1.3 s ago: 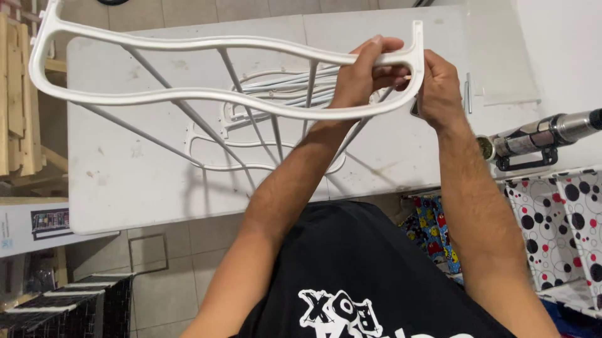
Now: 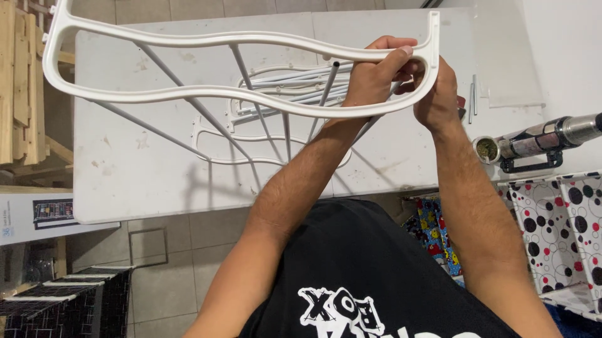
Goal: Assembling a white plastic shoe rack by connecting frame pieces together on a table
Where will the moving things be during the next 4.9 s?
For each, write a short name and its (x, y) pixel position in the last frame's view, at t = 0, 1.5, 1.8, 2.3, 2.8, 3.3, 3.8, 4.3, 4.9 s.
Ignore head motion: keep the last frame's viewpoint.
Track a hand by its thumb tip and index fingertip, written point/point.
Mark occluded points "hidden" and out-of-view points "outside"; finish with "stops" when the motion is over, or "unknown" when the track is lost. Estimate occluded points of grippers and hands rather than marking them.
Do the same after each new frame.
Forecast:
white plastic shoe rack section: (259, 103) (247, 94) stops
left hand: (408, 50)/(417, 48) (336, 57)/(334, 46) (333, 59)/(333, 46) (326, 58)/(333, 52) (324, 51)/(331, 53) (316, 34)/(342, 52) (325, 32)/(339, 53) (324, 31)/(338, 56) (323, 33)/(338, 62)
right hand: (411, 60)/(407, 70) (403, 47)/(408, 35) (398, 49)/(411, 36) (405, 49)/(414, 37) (404, 54)/(414, 40) (402, 54)/(409, 40) (421, 36)/(405, 30) (424, 34)/(419, 32) (422, 38)/(419, 29)

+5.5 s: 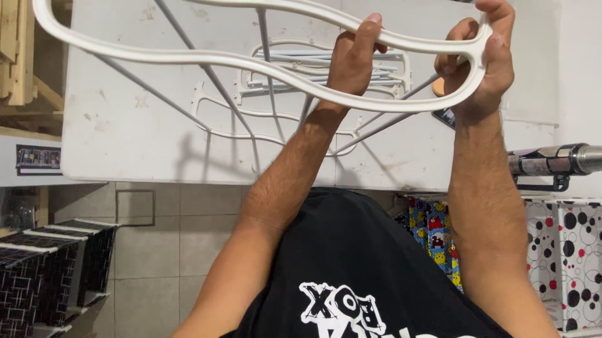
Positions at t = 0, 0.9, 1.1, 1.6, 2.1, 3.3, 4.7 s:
white plastic shoe rack section: (267, 71) (271, 74) (276, 74) (280, 82) (287, 88) (329, 93) (306, 58)
left hand: (373, 17)/(382, 53) (375, 17)/(380, 46) (376, 19)/(377, 44) (376, 24)/(377, 44) (377, 22)/(376, 64) (372, 29)/(363, 63) outside/(361, 5)
right hand: (491, 37)/(478, 9) (491, 51)/(477, 22) (496, 48)/(478, 22) (495, 48)/(477, 25) (490, 51)/(478, 27) (508, 33)/(440, 51) outside/(468, 10)

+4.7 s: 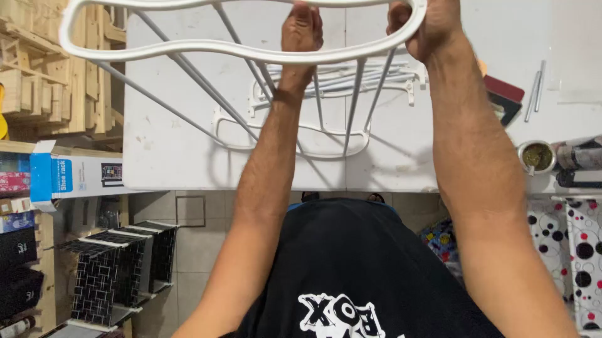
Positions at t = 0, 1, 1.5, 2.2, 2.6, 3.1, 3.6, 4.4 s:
white plastic shoe rack section: (263, 75) (268, 75) (266, 75) (264, 83) (257, 96) (260, 101) (275, 97) (273, 109)
left hand: (301, 3)/(310, 17) (311, 21)/(320, 14) (305, 25)/(317, 26) (293, 3)/(315, 20) (292, 51)/(292, 30) (350, 104)/(374, 113) (347, 107)/(360, 93) (256, 93)/(270, 119)
right hand: outside/(419, 1) outside/(420, 12) outside/(423, 10) (399, 2)/(391, 11) (396, 12)/(384, 22) (398, 34)/(381, 49) (403, 24)/(387, 31) (407, 27)/(389, 33)

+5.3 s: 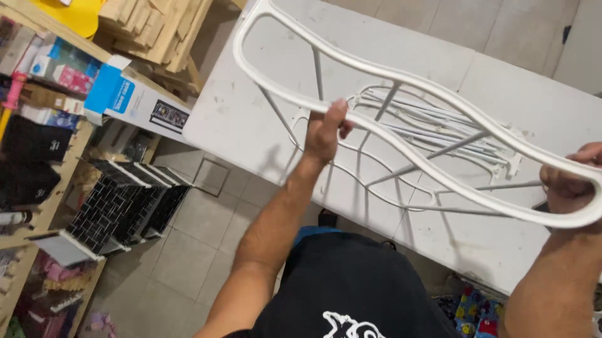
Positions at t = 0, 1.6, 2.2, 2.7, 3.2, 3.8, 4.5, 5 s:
white plastic shoe rack section: (390, 150) (396, 144) (383, 140) (383, 121) (379, 128) (374, 118) (379, 129) (339, 150)
left hand: (342, 102)/(348, 120) (403, 69)/(409, 77) (315, 40)/(329, 32) (324, 21)/(335, 20) (248, 64)/(259, 57) (264, 50)/(287, 64) (270, 111)/(269, 99) unknown
right hand: (589, 162)/(580, 164) (574, 173)/(590, 190) (562, 162)/(577, 185) (519, 124)/(533, 141) (484, 125)/(501, 135) (526, 149)/(545, 164) (547, 187)/(517, 182) (455, 162)/(429, 164)

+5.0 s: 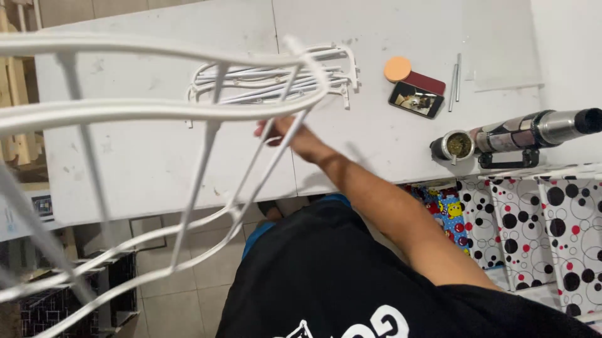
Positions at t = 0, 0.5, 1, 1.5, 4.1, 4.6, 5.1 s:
white plastic shoe rack section: (160, 164) outside outside outside outside outside outside
right hand: (274, 113)/(262, 125) (113, 210)/(111, 175) outside/(24, 217) outside unknown

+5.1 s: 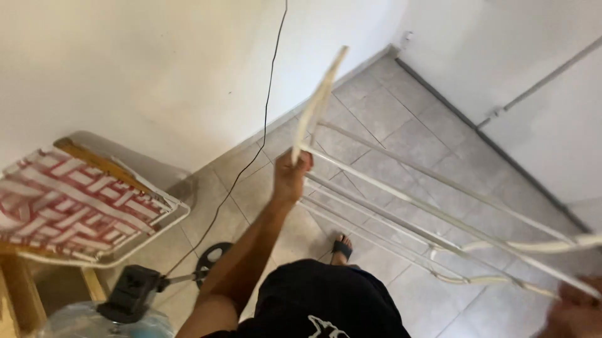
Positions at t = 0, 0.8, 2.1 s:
white plastic shoe rack section: (433, 216) outside outside
left hand: (307, 155)/(310, 165) outside outside
right hand: (560, 309)/(586, 305) outside outside

